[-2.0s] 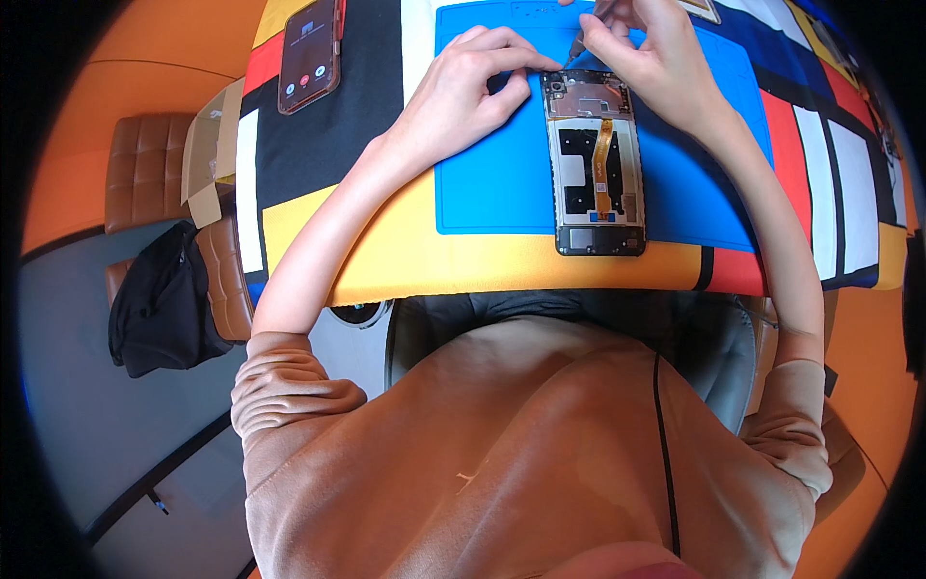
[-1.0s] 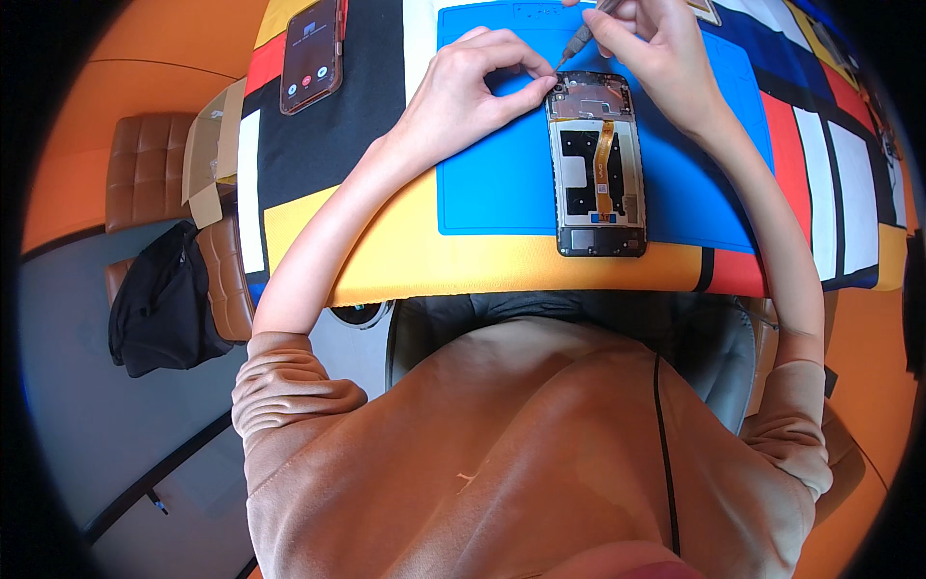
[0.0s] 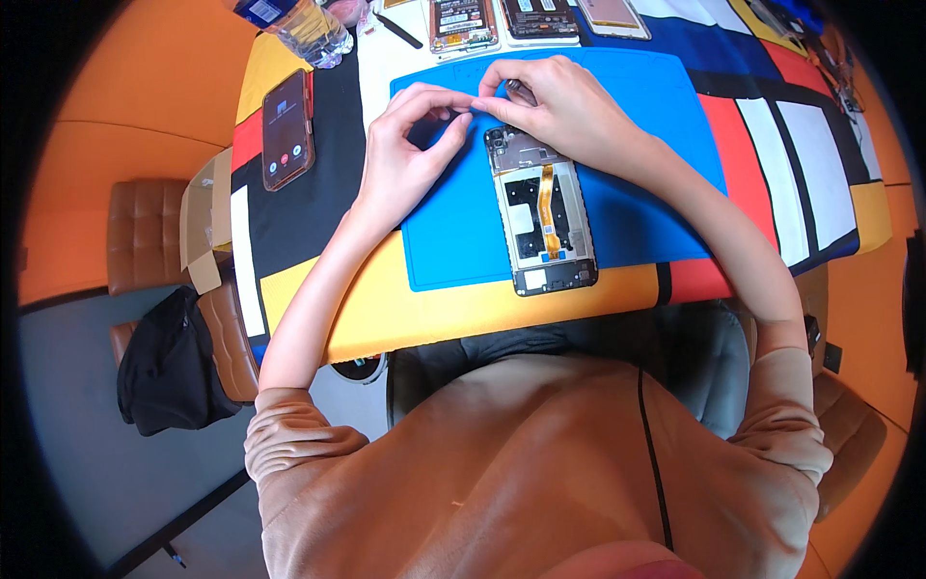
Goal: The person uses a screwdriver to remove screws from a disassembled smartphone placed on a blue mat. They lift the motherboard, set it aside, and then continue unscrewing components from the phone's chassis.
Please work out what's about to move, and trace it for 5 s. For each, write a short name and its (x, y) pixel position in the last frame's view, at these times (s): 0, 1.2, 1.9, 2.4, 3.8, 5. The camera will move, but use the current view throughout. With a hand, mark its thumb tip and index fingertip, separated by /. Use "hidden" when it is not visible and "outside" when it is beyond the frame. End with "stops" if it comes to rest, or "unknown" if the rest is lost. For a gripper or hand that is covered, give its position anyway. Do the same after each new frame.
gray precision screwdriver: (518, 90) (636, 10) (520, 90) (512, 94) stops
left hand: (468, 123)/(471, 103) (463, 118)/(481, 105) (496, 136)/(492, 122) (497, 136)/(492, 123) (493, 135)/(490, 122) (489, 129)/(488, 120)
right hand: (477, 106)/(486, 99) (613, 23)/(611, 27) (504, 59)/(487, 47) (496, 69)/(484, 61) (498, 94)/(497, 70) (502, 94)/(505, 70)

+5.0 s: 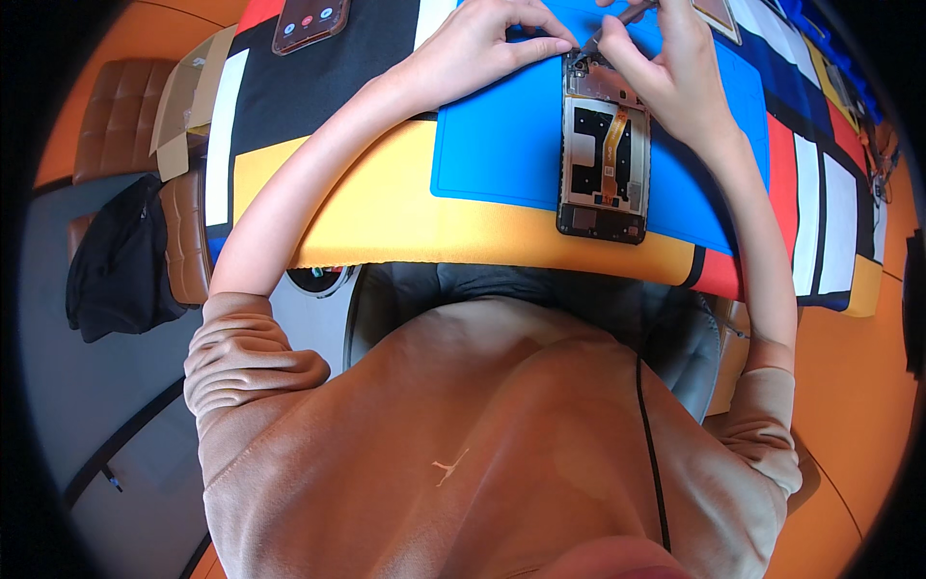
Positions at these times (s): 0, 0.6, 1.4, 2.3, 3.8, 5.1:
gray precision screwdriver: (616, 23) (623, 25) (611, 25) (654, 40) (744, 58) (689, 48)
left hand: (561, 53)/(558, 45) (561, 50)/(557, 43) (541, 50)/(557, 42) (561, 56)/(548, 42) (522, 4)/(549, 9) (555, 104)/(581, 49)
right hand: (603, 22)/(622, 1) (614, 19)/(633, 4) (616, 3)/(638, 0) outside (720, 45)/(720, 45) (698, 24)/outside

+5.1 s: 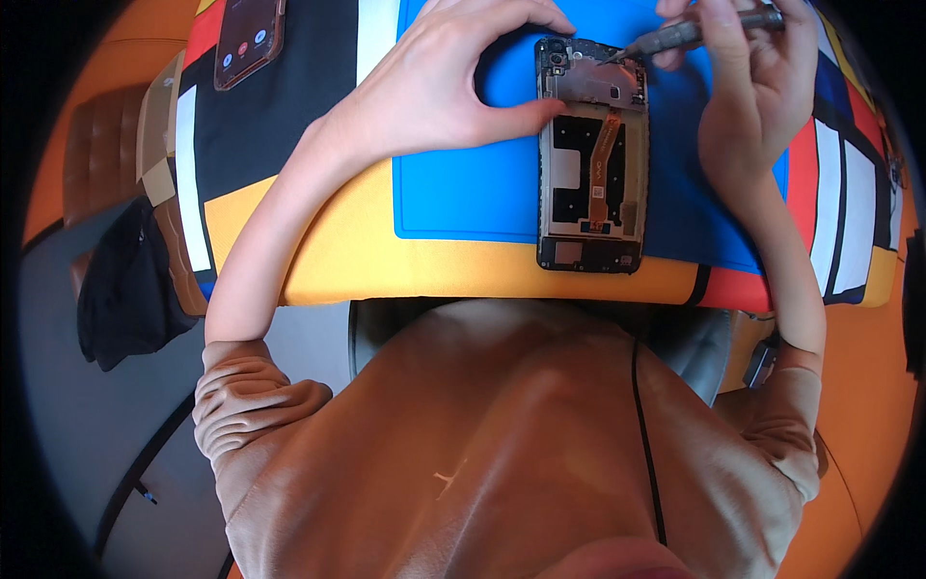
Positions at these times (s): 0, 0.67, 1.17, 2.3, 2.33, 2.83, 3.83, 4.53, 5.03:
gray precision screwdriver: (699, 32) (663, 53) (663, 62) (665, 61) (666, 61) (662, 59) (657, 56) (637, 46) (631, 49)
left hand: (533, 105)/(560, 33) (515, 56)/(546, 32) (547, 68)/(547, 33) (556, 64)/(550, 29) (557, 64)/(552, 29) (554, 65)/(547, 31) (558, 108)/(585, 23) (554, 100)/(559, 62) (558, 97)/(565, 65)
right hand: (710, 1)/outside (653, 13)/outside (654, 41)/(659, 28) (648, 53)/(680, 45) (648, 54)/(679, 46) (636, 53)/(678, 51) (637, 49)/(673, 44) (617, 45)/(642, 23) (619, 49)/(620, 9)

